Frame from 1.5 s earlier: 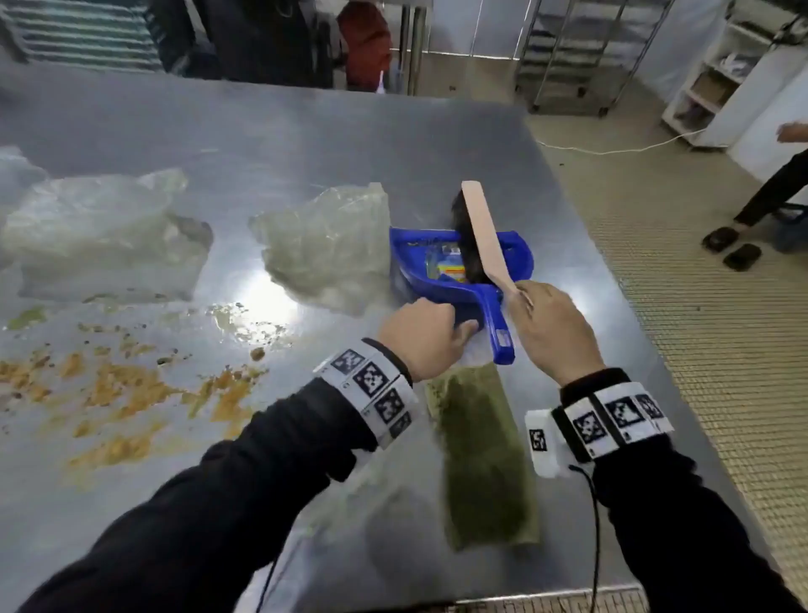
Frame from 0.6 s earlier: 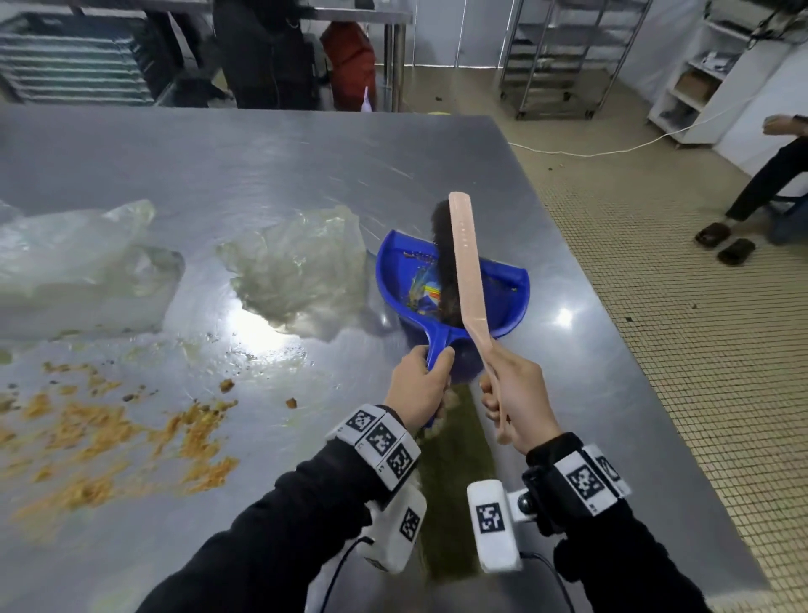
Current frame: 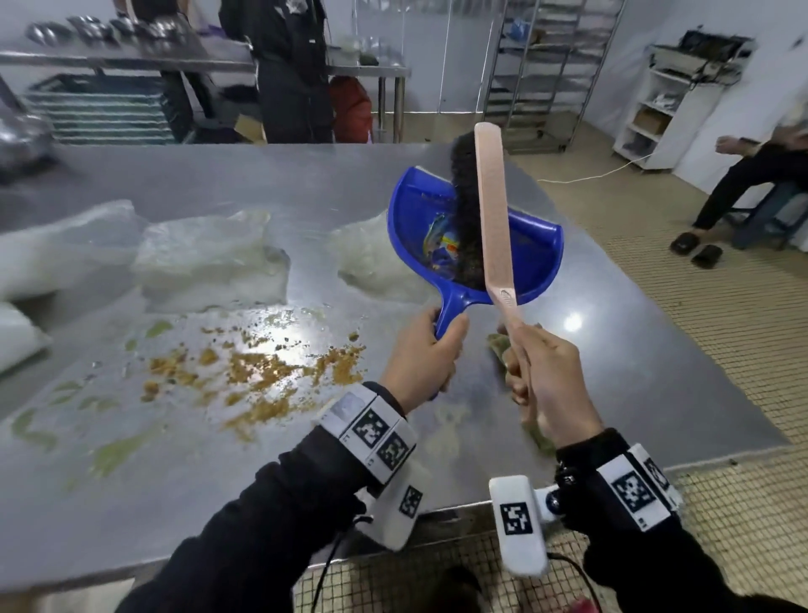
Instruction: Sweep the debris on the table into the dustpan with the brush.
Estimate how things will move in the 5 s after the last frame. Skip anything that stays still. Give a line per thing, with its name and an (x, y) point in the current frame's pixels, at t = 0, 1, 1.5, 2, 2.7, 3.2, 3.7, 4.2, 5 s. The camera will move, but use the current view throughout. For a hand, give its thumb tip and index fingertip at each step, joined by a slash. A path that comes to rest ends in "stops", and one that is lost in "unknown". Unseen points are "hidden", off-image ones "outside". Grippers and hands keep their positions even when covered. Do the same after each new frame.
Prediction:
blue dustpan: (452, 246) (214, 363) (128, 394) (104, 405) (44, 441) (6, 456) outside outside outside
pink hand brush: (490, 234) (420, 364) (390, 345) (316, 371) (286, 365) (255, 367) (242, 362) (231, 350) (202, 333)
orange crumb debris: (259, 373) (259, 373) (259, 373) (259, 373) (259, 373) (245, 396) (231, 399) (226, 401) (226, 403)
left hand: (465, 310)/(460, 330) (225, 412)/(225, 444) (149, 444)/(152, 480) (115, 455)/(123, 483) (54, 497)/(66, 521) (26, 510)/(39, 535) outside outside outside
right hand: (514, 321)/(493, 332) (443, 403)/(447, 424) (411, 381)/(420, 407) (350, 407)/(355, 425) (319, 400)/(329, 416) (299, 395)/(313, 413) (292, 379)/(311, 391) (291, 361)/(308, 372) (279, 322)/(295, 342)

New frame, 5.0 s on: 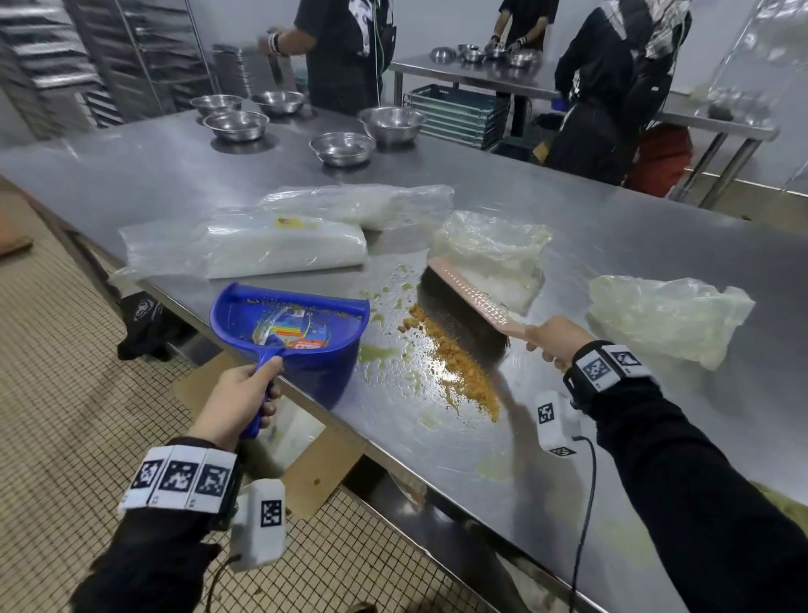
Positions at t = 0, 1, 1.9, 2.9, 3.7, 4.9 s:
blue dustpan: (289, 325) (277, 321) (312, 346) (201, 348) (196, 361) (266, 543)
pink hand brush: (470, 306) (464, 347) (580, 392) (389, 343) (404, 369) (451, 373)
orange crumb debris: (457, 367) (456, 383) (449, 392) (362, 366) (427, 389) (428, 391)
left hand: (279, 354)/(287, 373) (270, 355)/(279, 371) (299, 383)/(301, 398) (187, 385)/(179, 406) (180, 401)/(180, 416) (218, 601)/outside
right hand: (530, 330)/(532, 353) (550, 358)/(557, 381) (629, 460)/(625, 488) (420, 406)/(426, 412) (432, 434)/(429, 447) (514, 421)/(527, 452)

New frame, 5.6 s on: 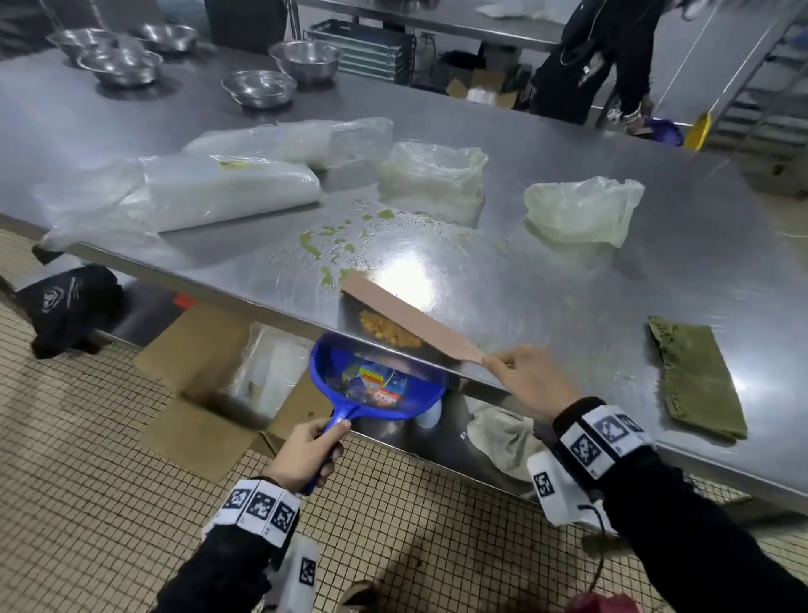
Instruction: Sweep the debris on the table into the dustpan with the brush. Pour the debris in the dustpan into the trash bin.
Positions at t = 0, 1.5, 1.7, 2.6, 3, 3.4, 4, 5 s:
blue dustpan: (374, 383) (363, 405) (370, 403) (389, 395) (376, 396) (377, 421) (337, 417) (453, 537)
pink hand brush: (412, 320) (382, 385) (384, 376) (490, 303) (395, 356) (397, 401) (351, 399) (496, 546)
orange crumb debris: (389, 330) hidden (380, 396) (389, 400) (380, 400) (389, 421) (326, 425) (440, 553)
left hand: (347, 422)/(345, 439) (360, 430)/(359, 445) (360, 435)/(359, 451) (368, 441)/(368, 455) (361, 442)/(362, 456) (366, 456)/(370, 464) (314, 464)/(313, 479) (400, 547)/(388, 560)
right hand: (484, 355)/(498, 383) (456, 416)/(454, 426) (458, 416)/(459, 428) (532, 352)/(554, 379) (456, 401)/(460, 432) (468, 426)/(474, 437) (414, 446)/(423, 474) outside

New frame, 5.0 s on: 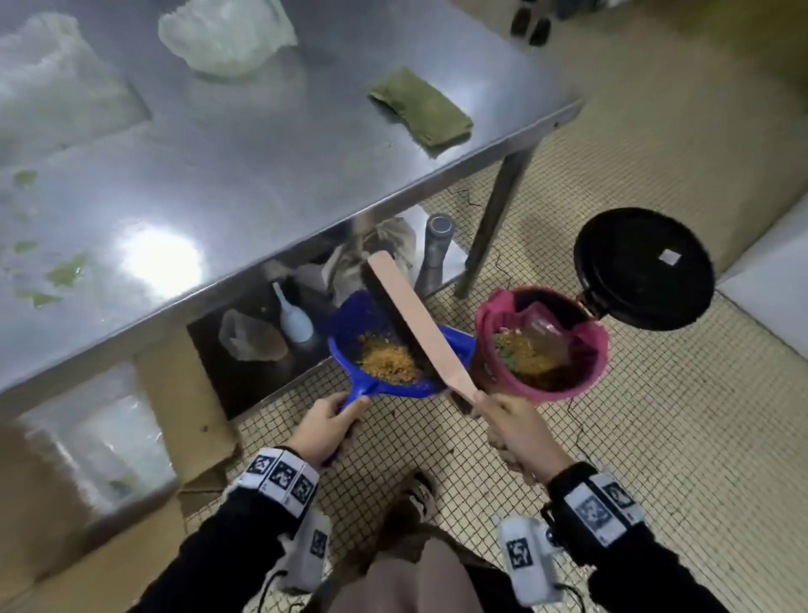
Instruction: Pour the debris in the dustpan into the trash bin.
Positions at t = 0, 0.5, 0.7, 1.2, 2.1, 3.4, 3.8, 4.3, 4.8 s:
blue dustpan: (389, 351) (512, 294) (539, 291) (536, 325) (529, 324) (530, 321) (528, 323) (530, 324) (521, 326)
pink hand brush: (414, 322) (547, 271) (561, 274) (558, 325) (557, 338) (553, 337) (529, 331) (558, 338) (554, 343)
orange crumb debris: (389, 361) (488, 325) (505, 319) (506, 347) (507, 350) (548, 354) stops
left hand: (366, 397)/(367, 412) (482, 314)/(472, 328) (511, 302)/(502, 308) (520, 323)/(512, 328) (516, 322)/(506, 328) (520, 317)/(511, 322) (520, 317)/(511, 322) (515, 320)/(506, 323) (492, 320)/(481, 326)
right hand: (477, 394)/(471, 419) (567, 345)/(551, 360) (569, 334)/(551, 344) (556, 362)/(541, 371) (561, 372)/(547, 383) (560, 371)/(548, 392) (543, 369)/(535, 391) (560, 372)/(547, 392) (569, 378)/(555, 396)

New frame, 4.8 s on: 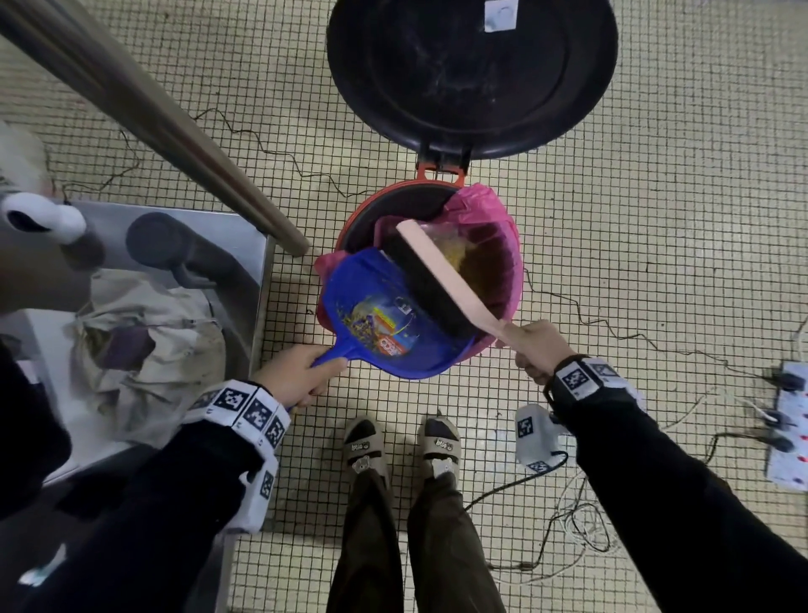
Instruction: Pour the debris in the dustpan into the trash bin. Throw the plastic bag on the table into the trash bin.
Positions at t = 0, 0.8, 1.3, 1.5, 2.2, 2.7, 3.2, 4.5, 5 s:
blue dustpan: (389, 320) (382, 327) (374, 314) (362, 289) outside hidden hidden outside outside
pink hand brush: (444, 282) (412, 304) (408, 268) (395, 247) (316, 281) hidden hidden outside outside
left hand: (344, 360)/(341, 374) (345, 365)/(346, 377) (340, 376)/(342, 389) (329, 366)/(326, 399) unknown
right hand: (500, 321)/(501, 352) (471, 355)/(466, 389) (471, 331)/(460, 367) (455, 330)/(447, 372) unknown

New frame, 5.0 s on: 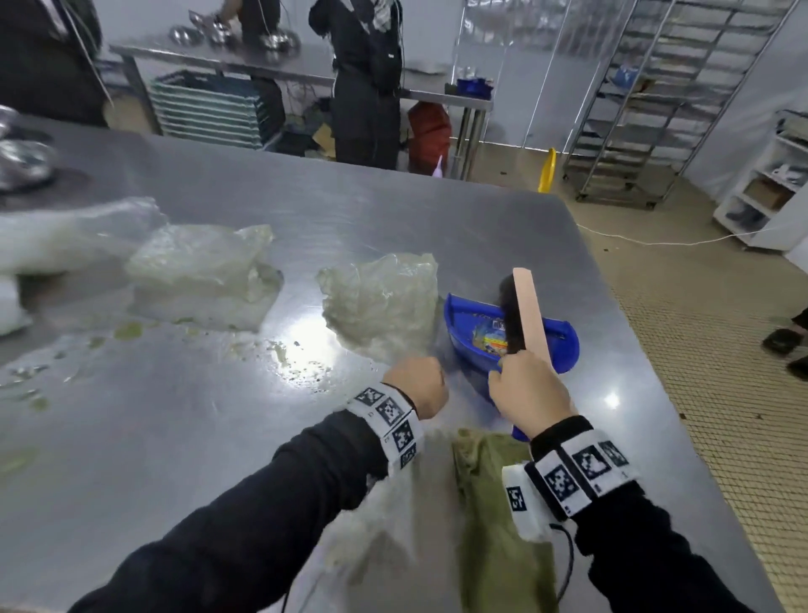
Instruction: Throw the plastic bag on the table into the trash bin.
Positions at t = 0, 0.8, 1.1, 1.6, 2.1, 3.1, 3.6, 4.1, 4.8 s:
small crumpled plastic bag: (379, 303) (379, 303) (384, 285) (369, 277) (339, 292) outside outside outside outside
larger crumpled plastic bag: (205, 272) (205, 272) (230, 258) (243, 260) (243, 250) outside outside outside outside
left hand: (436, 373)/(427, 377) (220, 297)/(226, 222) (210, 296)/(241, 219) (234, 282)/(245, 243) (222, 278)/(249, 214) outside outside outside outside
right hand: (499, 366)/(500, 373) (342, 314)/(341, 254) (349, 323)/(357, 262) (335, 287)/(352, 256) (307, 292)/(355, 271) outside outside outside outside

